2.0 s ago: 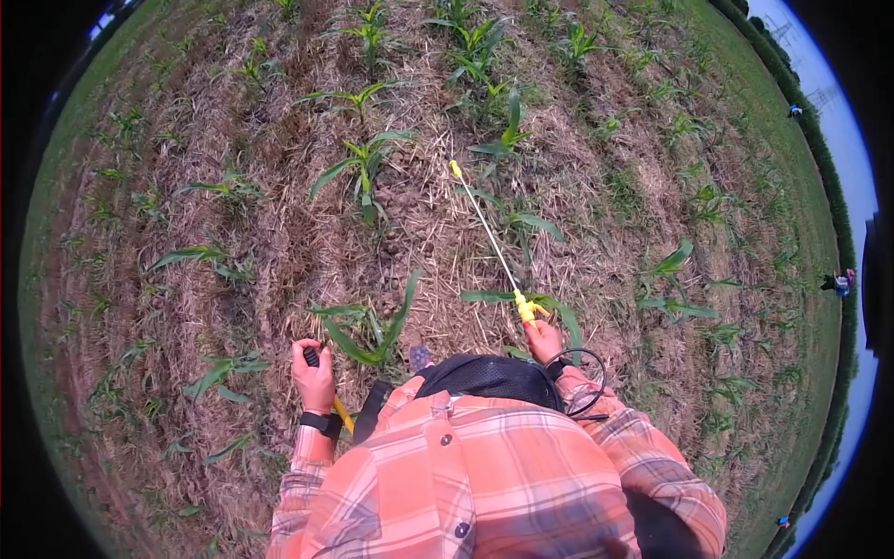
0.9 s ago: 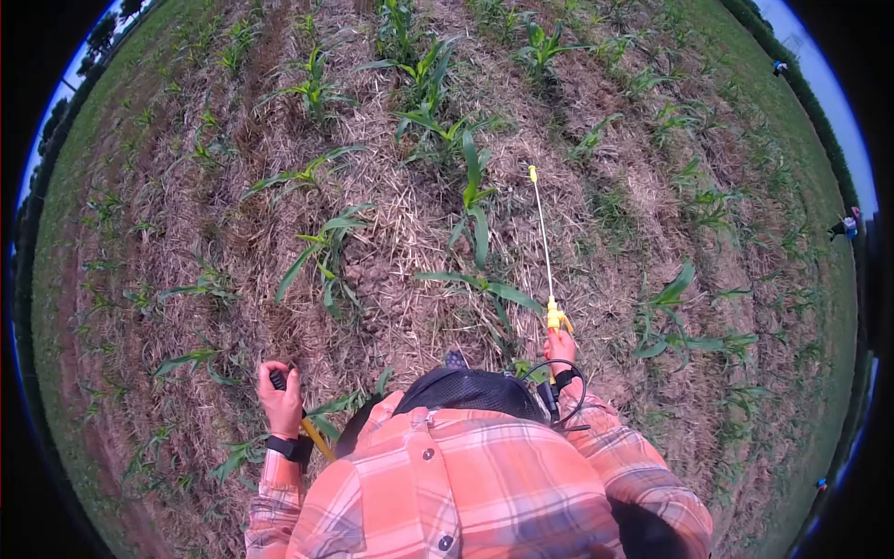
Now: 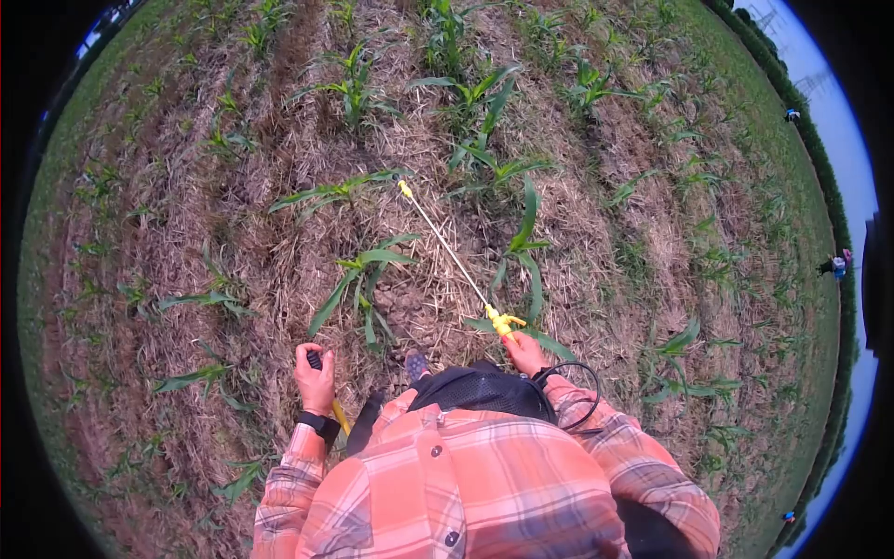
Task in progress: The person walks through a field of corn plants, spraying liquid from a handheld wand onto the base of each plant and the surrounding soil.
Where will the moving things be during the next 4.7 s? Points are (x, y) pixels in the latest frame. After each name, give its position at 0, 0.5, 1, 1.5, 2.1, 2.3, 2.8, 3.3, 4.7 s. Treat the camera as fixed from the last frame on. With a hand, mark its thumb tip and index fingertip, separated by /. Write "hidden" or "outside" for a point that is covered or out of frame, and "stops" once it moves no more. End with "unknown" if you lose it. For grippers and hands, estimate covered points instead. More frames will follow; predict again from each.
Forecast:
spray wand with yellow nozzle and handle: (458, 264) (413, 247) (548, 188) (593, 189) (441, 112) (398, 111) (414, 86) (528, 75) (371, 37)
yellow pump lever with black grip: (332, 397) (325, 352) (356, 271) (336, 238) (305, 185) (302, 180) (313, 127) (350, 82) (295, 54)
left hand: (328, 353)/(318, 351) (316, 310)/(308, 302) (353, 226)/(346, 220) (330, 195)/(321, 188) (309, 155)/(304, 151) (306, 151)/(301, 147) (312, 104)/(308, 102) (349, 63)/(346, 59) (298, 43)/(295, 41)
right hand: (504, 338)/(505, 342) (482, 302)/(484, 302) (559, 253)/(557, 261) (583, 234)/(579, 243) (473, 163)/(474, 171) (448, 151)/(453, 157) (460, 121)/(463, 128) (530, 111)/(528, 118) (414, 49)/(419, 54)

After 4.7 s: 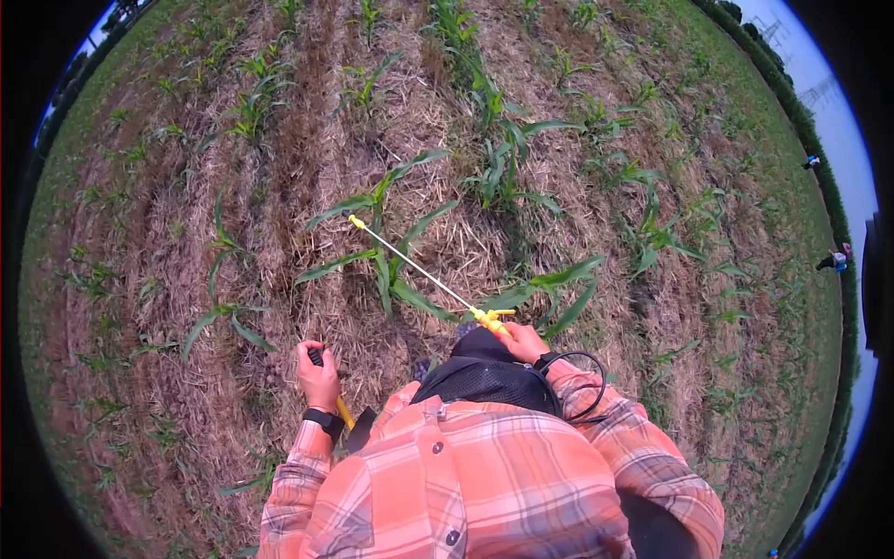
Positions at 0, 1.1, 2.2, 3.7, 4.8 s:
spray wand with yellow nozzle and handle: (427, 275) (577, 165) (425, 82) (541, 54) (417, 18)
yellow pump lever with black grip: (335, 394) (382, 201) (326, 100) (373, 25) (364, 5)
left hand: (325, 351)/(319, 347) (382, 167)/(378, 161) (334, 84)/(329, 82) (376, 17)/(373, 16) outside
right hand: (499, 333)/(503, 330) (578, 216)/(574, 223) (461, 113)/(463, 120) (531, 73)/(528, 76) (449, 29)/(452, 34)

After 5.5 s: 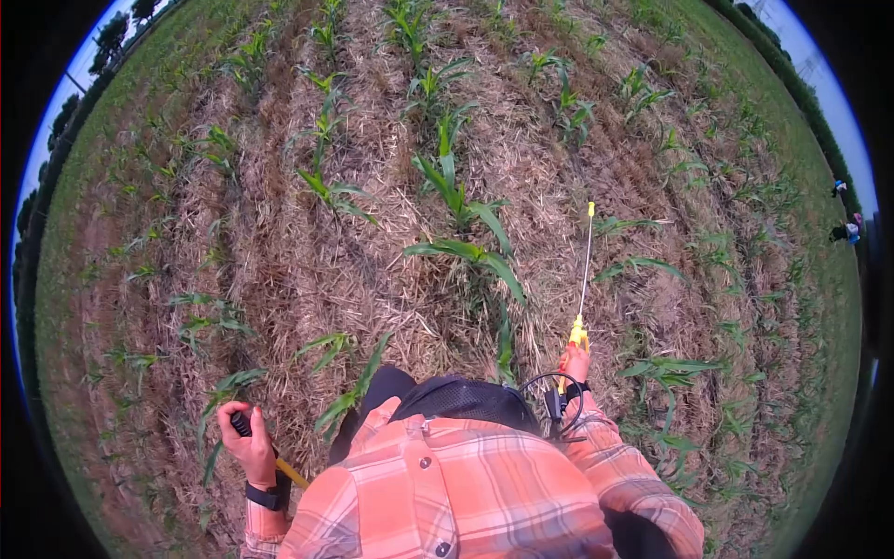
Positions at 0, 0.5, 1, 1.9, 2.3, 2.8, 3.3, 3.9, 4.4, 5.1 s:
spray wand with yellow nozzle and handle: (584, 284) (502, 221) (344, 217) (454, 136) (517, 113) (437, 83) (354, 90) (368, 53) (461, 34) (414, 17)
yellow pump lever with black grip: (274, 458) (291, 341) (260, 297) (272, 178) (277, 148) (262, 123) (258, 117) (286, 62) (308, 43) (303, 30)
left hand: (256, 411)/(248, 411) (289, 300)/(283, 299) (261, 265)/(255, 263) (277, 153)/(274, 150) (283, 128)/(278, 126) (269, 107)/(265, 107) (262, 103)/(259, 103) (289, 52)/(286, 51) (311, 35)/(309, 34) (306, 25)/(303, 25)
right hand: (570, 342)/(567, 352) (507, 281)/(505, 295) (399, 252)/(408, 255) (470, 183)/(471, 192) (507, 152)/(502, 160) (439, 116)/(438, 123) (390, 101)/(398, 106) (394, 67)/(400, 73) (458, 54)/(456, 59) (417, 33)/(416, 39)

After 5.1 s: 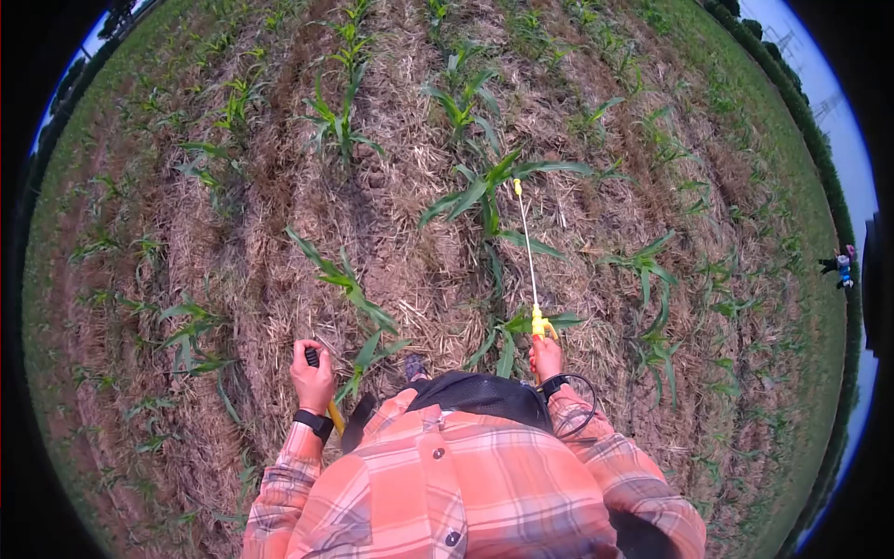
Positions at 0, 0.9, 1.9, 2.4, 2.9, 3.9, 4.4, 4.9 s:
spray wand with yellow nozzle and handle: (531, 261) (424, 208) (553, 134) (422, 107) (381, 112) (550, 70) (503, 42) (399, 32)
yellow pump lever with black grip: (328, 397) (314, 280) (305, 180) (281, 164) (289, 121) (355, 38) (346, 31) (323, 27)
left hand: (324, 349)/(317, 350) (308, 235)/(302, 233) (307, 152)/(301, 150) (284, 139)/(279, 137) (291, 103)/(286, 102) (357, 28)/(353, 25) (349, 23)/(346, 21) (326, 22)/(323, 20)
right hand: (536, 335)/(532, 347) (484, 258)/(486, 260) (544, 176)/(540, 183) (454, 148)/(457, 156) (435, 130)/(439, 134) (543, 95)/(540, 101) (502, 66)/(500, 72) (426, 44)/(430, 50)

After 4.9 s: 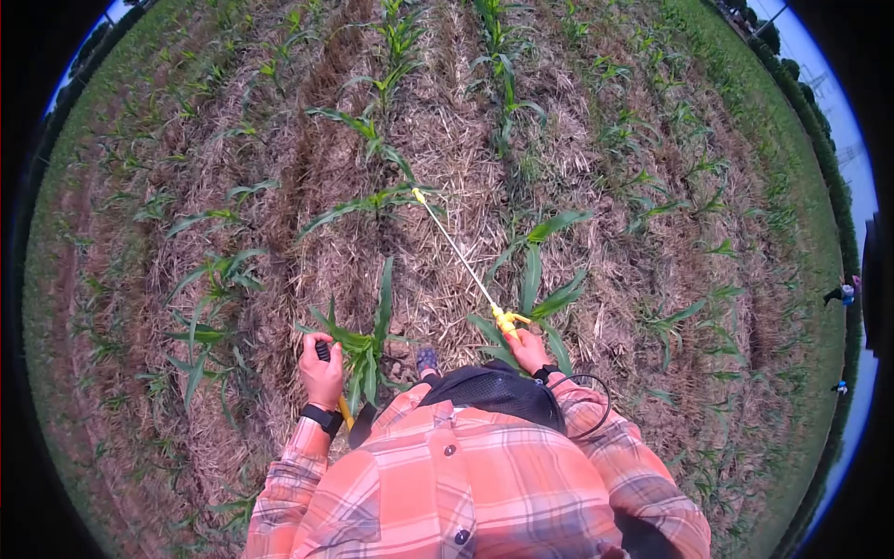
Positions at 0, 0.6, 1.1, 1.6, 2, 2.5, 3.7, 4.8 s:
spray wand with yellow nozzle and handle: (465, 264) (439, 235) (568, 191) (632, 188) (539, 124) (417, 105) (602, 89) (423, 24)
yellow pump lever with black grip: (338, 393) (337, 325) (402, 211) (386, 166) (379, 150) (325, 81) (406, 30) (371, 1)
left hand: (335, 346)/(328, 342) (330, 278)/(322, 274) (404, 172)/(398, 167) (387, 131)/(381, 126) (384, 124)/(378, 121) (324, 67)/(317, 65) (403, 20)/(397, 13) outside
right hand: (510, 335)/(514, 338) (500, 286)/(502, 287) (579, 248)/(575, 254) (617, 227)/(612, 231) (549, 170)/(547, 179) (484, 128)/(486, 133) (590, 114)/(587, 119) (466, 36)/(468, 41)

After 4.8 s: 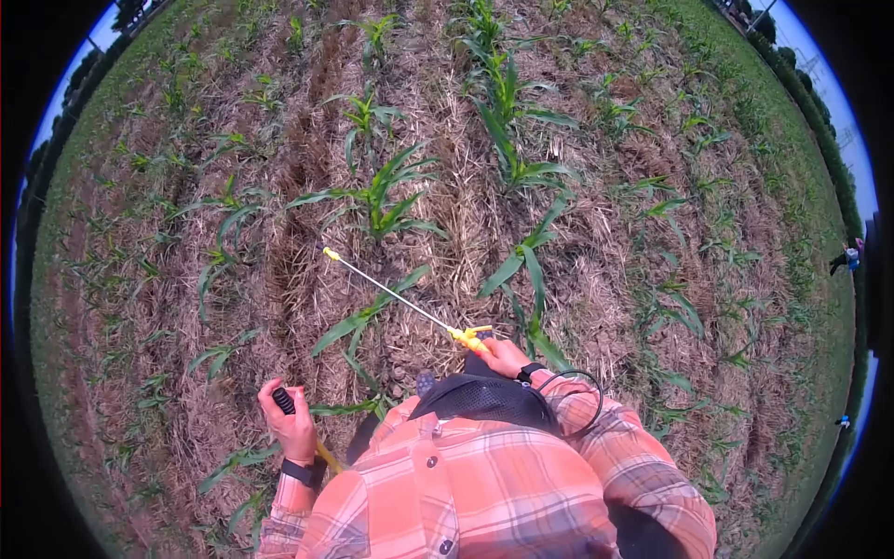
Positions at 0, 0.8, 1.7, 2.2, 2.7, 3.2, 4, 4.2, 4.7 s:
spray wand with yellow nozzle and handle: (407, 303) (574, 227) (527, 139) (403, 127) (453, 99) (558, 93) (555, 67) (513, 53) (421, 37)
yellow pump lever with black grip: (313, 439) (388, 303) (345, 203) (283, 169) (355, 135) (398, 89) (369, 50) (359, 48) (346, 45)
left hand: (295, 395)/(279, 382) (387, 260)/(380, 242) (349, 174)/(344, 165) (280, 147)/(273, 141) (354, 114)/(350, 109) (401, 72)/(397, 66) (371, 40)/(368, 36) (360, 38)/(358, 35) (348, 37)/(345, 34)
right hand: (480, 353)/(482, 349) (580, 291)/(577, 298) (535, 191)/(534, 201) (459, 160)/(463, 164) (492, 136)/(495, 143) (564, 133)/(561, 141) (547, 95)/(544, 102) (513, 79)/(512, 87) (457, 49)/(461, 55)

